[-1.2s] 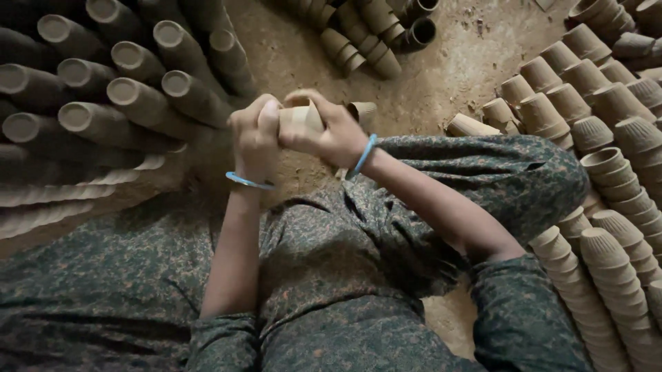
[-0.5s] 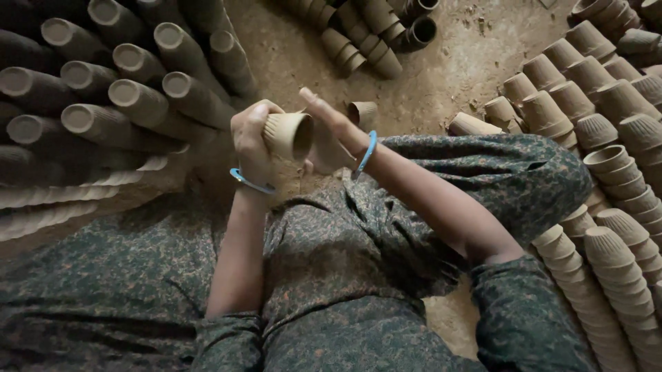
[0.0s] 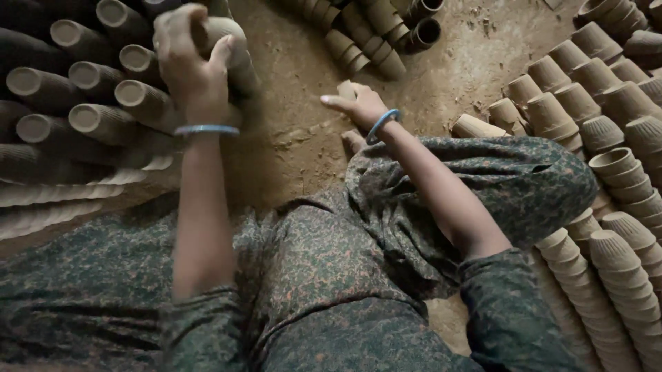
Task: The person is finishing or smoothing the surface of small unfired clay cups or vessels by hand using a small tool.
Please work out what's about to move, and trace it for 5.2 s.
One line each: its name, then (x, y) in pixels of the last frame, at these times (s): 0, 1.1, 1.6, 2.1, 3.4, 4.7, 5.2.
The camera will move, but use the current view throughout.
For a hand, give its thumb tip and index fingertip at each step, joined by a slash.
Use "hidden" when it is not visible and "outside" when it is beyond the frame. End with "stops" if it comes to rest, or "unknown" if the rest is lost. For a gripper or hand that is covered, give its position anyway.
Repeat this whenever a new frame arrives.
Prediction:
small ribbed clay cup: (369, 115) (369, 115) (363, 114) (373, 114) (228, 146) (282, 164) (280, 165)
small flat pale smoothing tool: (345, 91) hidden (364, 133) (371, 131) (316, 131) (304, 150) (300, 158)
right hand: (324, 100)/(341, 95) (349, 139)/(371, 133) (359, 144)/(379, 120) (370, 138)/(383, 123) (290, 158)/(294, 80) (279, 164)/(286, 112) (276, 160)/(289, 116)

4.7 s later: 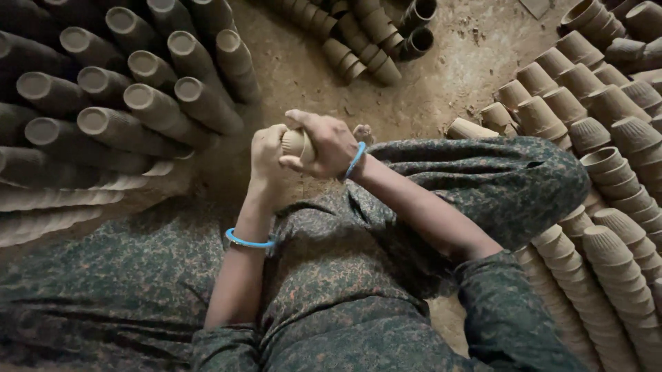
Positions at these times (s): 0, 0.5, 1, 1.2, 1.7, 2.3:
small flat pale smoothing tool: (308, 149) (304, 156) (302, 128) (310, 144) (306, 130) hidden
left hand: (291, 133)/(290, 141) (281, 123)/(292, 133) (278, 118)/(281, 130) (291, 128)/(283, 135) (280, 122)/(287, 133) (301, 140)/(283, 121)
right hand: (283, 163)/(290, 112) (281, 158)/(293, 116) (286, 128)/(286, 132) (281, 158)/(293, 127) (280, 135)/(289, 123) (305, 93)/(309, 89)

